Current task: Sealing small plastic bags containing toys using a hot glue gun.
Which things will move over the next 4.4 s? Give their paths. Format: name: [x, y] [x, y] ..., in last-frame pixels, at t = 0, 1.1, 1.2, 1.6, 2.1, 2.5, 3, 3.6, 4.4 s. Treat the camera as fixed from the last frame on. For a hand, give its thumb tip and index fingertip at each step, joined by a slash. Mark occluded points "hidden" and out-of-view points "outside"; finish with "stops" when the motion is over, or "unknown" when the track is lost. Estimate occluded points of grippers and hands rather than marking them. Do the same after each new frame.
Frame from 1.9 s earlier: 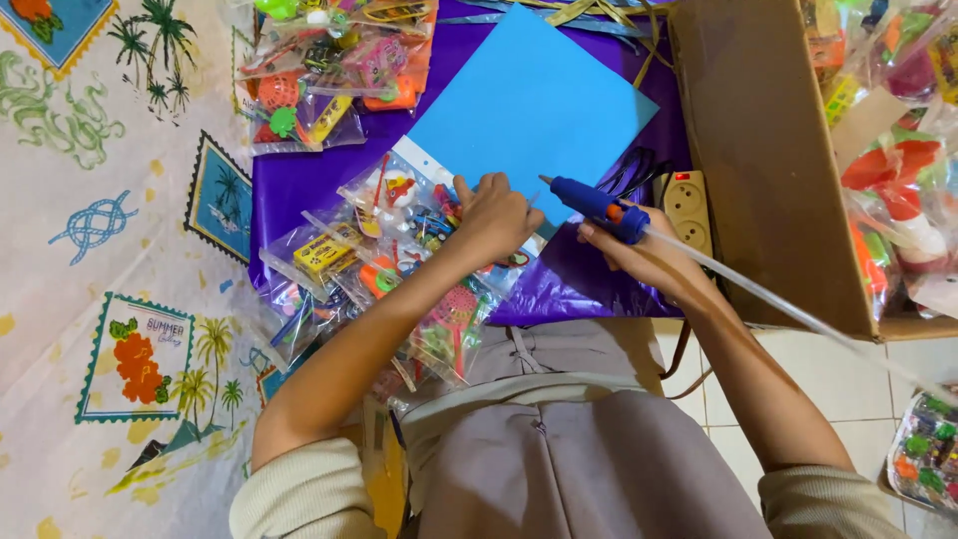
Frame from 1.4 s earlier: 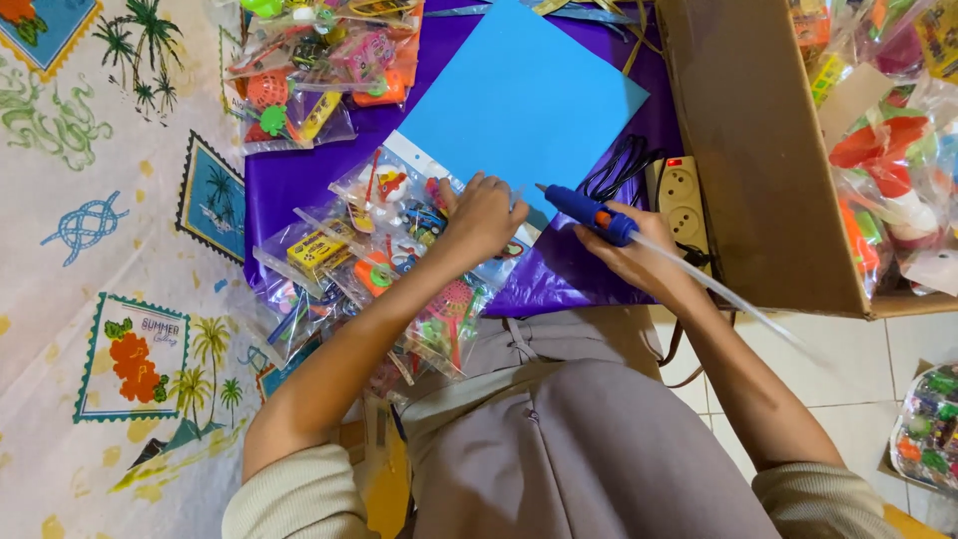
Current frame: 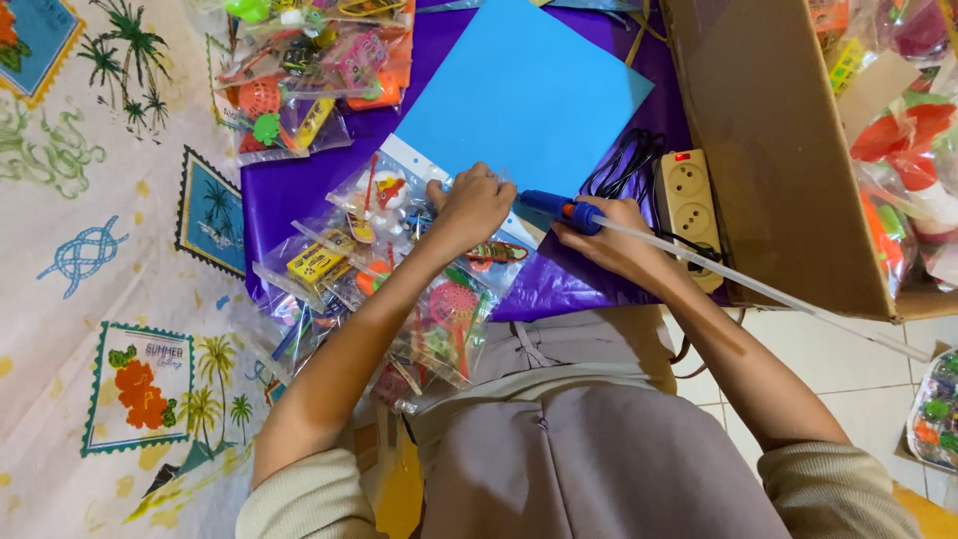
left hand: [507, 180]/[499, 192] [509, 180]/[500, 194] [510, 180]/[499, 193] [510, 179]/[499, 192] [509, 179]/[498, 196] [508, 181]/[497, 196] [507, 182]/[496, 198] [509, 181]/[497, 195] [507, 182]/[498, 212]
right hand: [550, 232]/[573, 231] [548, 229]/[578, 237] [549, 228]/[579, 238] [545, 230]/[580, 242] [545, 232]/[579, 243] [545, 231]/[581, 245] [549, 230]/[586, 246] stops

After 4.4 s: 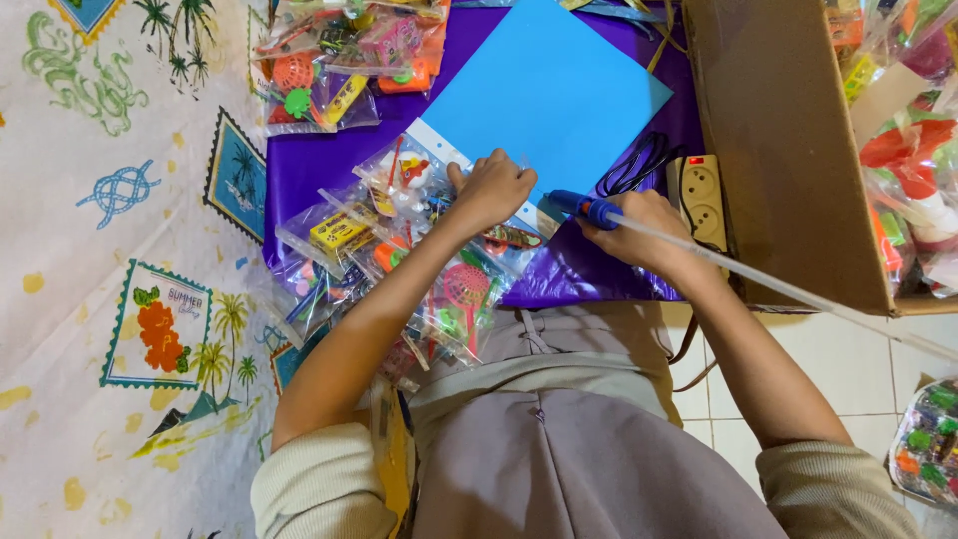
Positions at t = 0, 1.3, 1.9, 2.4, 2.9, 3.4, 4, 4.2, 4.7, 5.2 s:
blue hot glue gun: [587, 208] [631, 180] [626, 180] [620, 191] [623, 194] [617, 229] [588, 211] stops
clear toy bag with yellow crayon and skateboard: [513, 232] [515, 219] [510, 219] [507, 218] [507, 214] [512, 233] [519, 232] stops
left hand: [527, 169]/[515, 199] [551, 214]/[522, 188] [553, 226]/[530, 190] [551, 213]/[534, 192] [551, 197]/[537, 202] [535, 170]/[525, 188] [537, 170]/[524, 196] stops
right hand: [577, 230]/[602, 239] [608, 205]/[622, 216] [600, 198]/[606, 220] [593, 209]/[599, 228] [592, 210]/[609, 233] [604, 248]/[623, 254] [580, 230]/[602, 231] [579, 227]/[599, 225] [578, 225]/[603, 229] [581, 227]/[604, 233]

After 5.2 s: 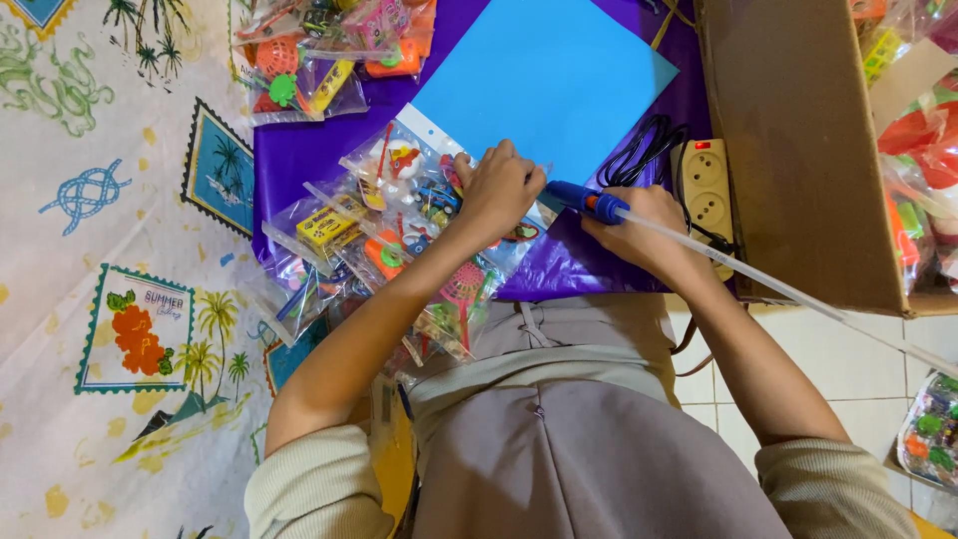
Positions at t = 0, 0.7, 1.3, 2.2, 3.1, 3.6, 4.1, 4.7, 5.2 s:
blue hot glue gun: [590, 201] [593, 201] [599, 203] [605, 203] [610, 216] [600, 250] [597, 255] [622, 218] [623, 188]
clear toy bag with yellow crayon and skateboard: [519, 229] [520, 230] [520, 229] [519, 229] [519, 232] [521, 231] [521, 231] [515, 207] [510, 210]
left hand: [541, 165]/[526, 194] [543, 165]/[521, 196] [541, 166]/[524, 195] [540, 168]/[525, 192] [541, 172]/[526, 199] [543, 173]/[527, 198] [545, 174]/[531, 196] [552, 212]/[537, 189] [549, 223]/[537, 188]
right hand: [581, 223]/[606, 228] [581, 221]/[613, 236] [591, 226]/[615, 236] [606, 232]/[628, 232] [617, 248]/[626, 227] [640, 274]/[623, 237] [638, 270]/[620, 246] [631, 243]/[635, 221] [602, 204]/[614, 208]

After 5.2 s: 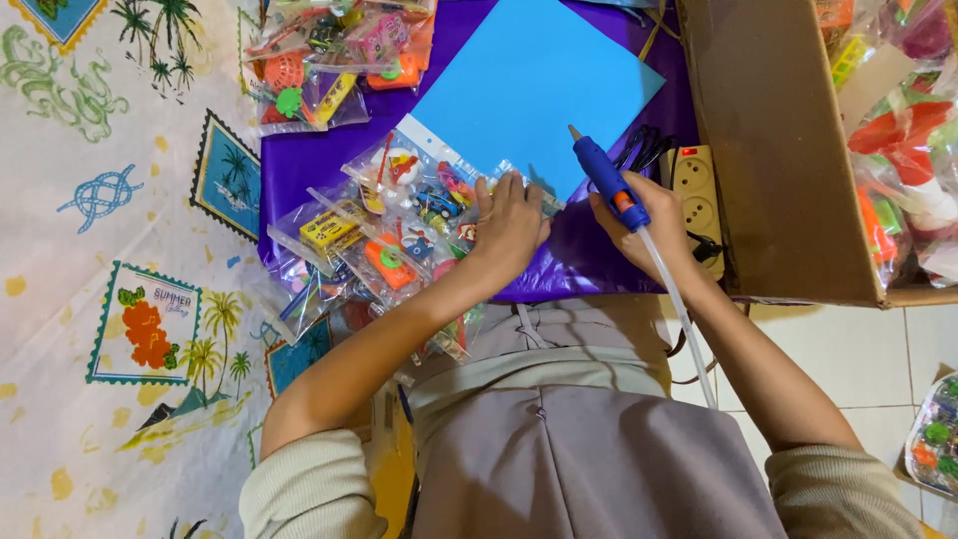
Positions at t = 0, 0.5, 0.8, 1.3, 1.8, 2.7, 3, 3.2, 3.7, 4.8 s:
blue hot glue gun: [612, 184] [608, 180] [610, 181] [612, 177] [617, 181] [632, 185] [629, 198] [629, 221] [617, 239] [604, 232]
left hand: [543, 223]/[531, 188] [546, 215]/[540, 192] [542, 217]/[535, 195] [547, 225]/[536, 184] [548, 225]/[537, 185] [544, 231]/[555, 197] [549, 227]/[556, 199] [551, 202]/[556, 194] [553, 205]/[553, 203] unknown
right hand: [592, 200]/[604, 203] [588, 193]/[601, 205] [589, 192]/[602, 206] [585, 194]/[593, 202] [595, 191]/[602, 202] [595, 198]/[584, 214] [604, 213]/[601, 222] [607, 235]/[623, 242] [610, 260]/[626, 260] [597, 253]/[619, 255]

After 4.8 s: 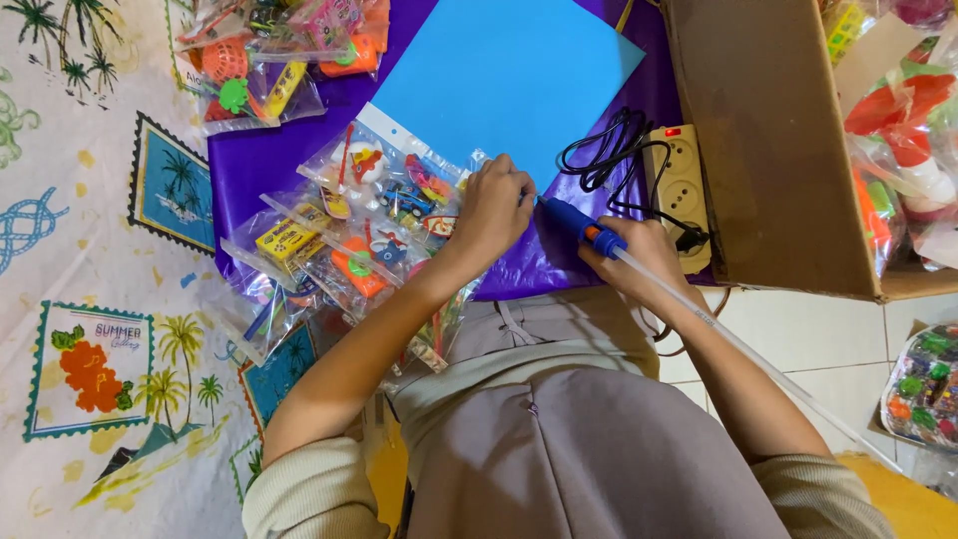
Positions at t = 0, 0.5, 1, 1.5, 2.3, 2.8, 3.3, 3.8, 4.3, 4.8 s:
blue hot glue gun: [585, 229] [586, 230] [583, 231] [580, 235] [583, 209] [614, 185] [556, 159] [554, 150] [576, 151] [576, 151]
clear toy bag with yellow crayon and skateboard: hidden hidden [456, 207] [457, 207] [458, 206] [464, 215] [469, 215] [480, 218] [489, 219] [489, 219]
right hand: [580, 251]/[602, 252] [583, 251]/[605, 256] [583, 251]/[603, 259] [589, 260]/[602, 264] [578, 240]/[607, 247] [600, 210]/[623, 219] [592, 172]/[578, 145] [599, 171]/[585, 139] [547, 208]/[521, 186] [549, 222]/[529, 196]

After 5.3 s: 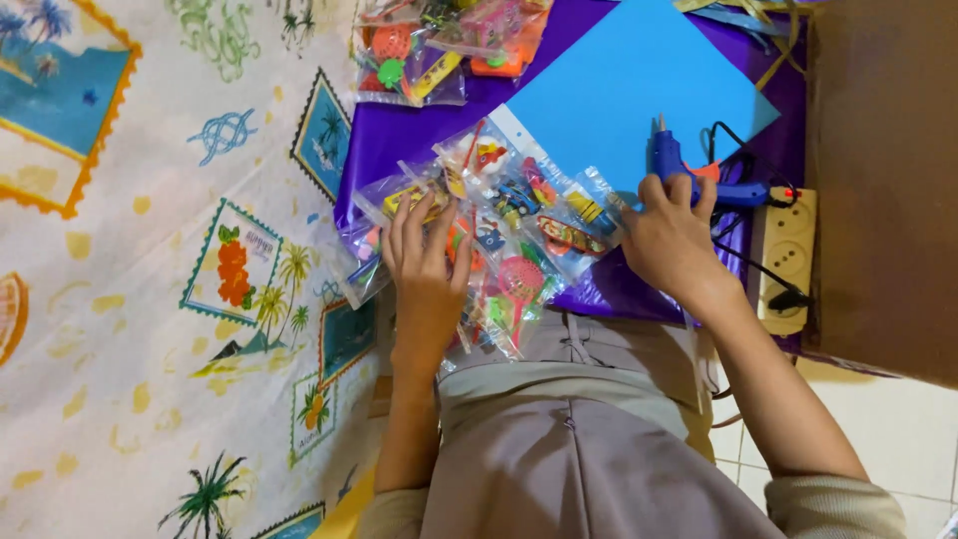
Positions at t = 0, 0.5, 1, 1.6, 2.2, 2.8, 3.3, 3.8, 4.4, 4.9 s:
left hand: [470, 233]/[458, 201] [481, 244]/[449, 199] [423, 227]/[337, 212] [331, 240]/[254, 231] [313, 277]/[220, 282] [425, 196]/[334, 177] [536, 159]/[473, 117] [529, 140]/[507, 82] [674, 193]/[624, 122] [753, 221]/[741, 132]
right hand: [631, 233]/[633, 214] [623, 221]/[612, 200] [620, 218]/[611, 189] [617, 214]/[609, 195] [661, 192]/[706, 118] [827, 239]/outside outside outside outside [932, 198]/outside

